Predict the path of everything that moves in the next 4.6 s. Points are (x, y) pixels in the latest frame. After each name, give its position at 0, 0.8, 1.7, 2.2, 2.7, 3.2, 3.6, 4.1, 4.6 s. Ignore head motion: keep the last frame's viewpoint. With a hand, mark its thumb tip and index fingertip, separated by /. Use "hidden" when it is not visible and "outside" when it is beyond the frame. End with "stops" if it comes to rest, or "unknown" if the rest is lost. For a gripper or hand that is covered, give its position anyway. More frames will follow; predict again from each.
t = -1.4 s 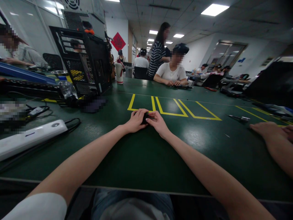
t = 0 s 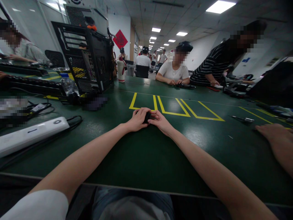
black computer mouse: (147, 117) (144, 121) stops

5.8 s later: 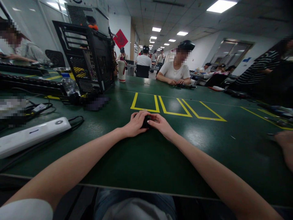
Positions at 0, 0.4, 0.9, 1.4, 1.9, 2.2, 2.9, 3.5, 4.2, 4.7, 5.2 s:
black computer mouse: (146, 122) (146, 122) (146, 122) (147, 120) (146, 115) (152, 109) (164, 115) (152, 195) (59, 154) (58, 154) (57, 153)
black plastic mouse cover: hidden hidden hidden (155, 121) (157, 123) (173, 117) (170, 119) hidden hidden hidden hidden
left hand: (147, 128)/(151, 115) (147, 128)/(151, 116) (147, 128)/(151, 115) (147, 126)/(150, 114) (152, 120)/(149, 111) (158, 113)/(154, 105) (166, 120)/(167, 108) outside/(178, 211) (72, 153)/(81, 142) unknown
right hand: (149, 122)/(149, 117) (149, 123)/(151, 118) (149, 123)/(151, 119) (152, 123)/(151, 118) (156, 124)/(154, 120) (169, 118)/(169, 114) (166, 122)/(167, 115) outside/(157, 172) (242, 161)/(239, 155) (243, 160)/(236, 158) (222, 156)/(218, 156)

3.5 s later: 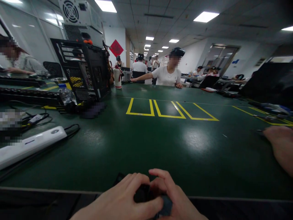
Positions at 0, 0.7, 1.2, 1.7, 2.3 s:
black computer mouse: (142, 194) (54, 161) (53, 161) (52, 161) (145, 119)
left hand: outside/(164, 206) (67, 159)/(75, 148) unknown
right hand: outside/(148, 173) (225, 157)/(223, 151) (226, 156)/(221, 155) (209, 154)/(206, 154) (147, 115)/(147, 116)

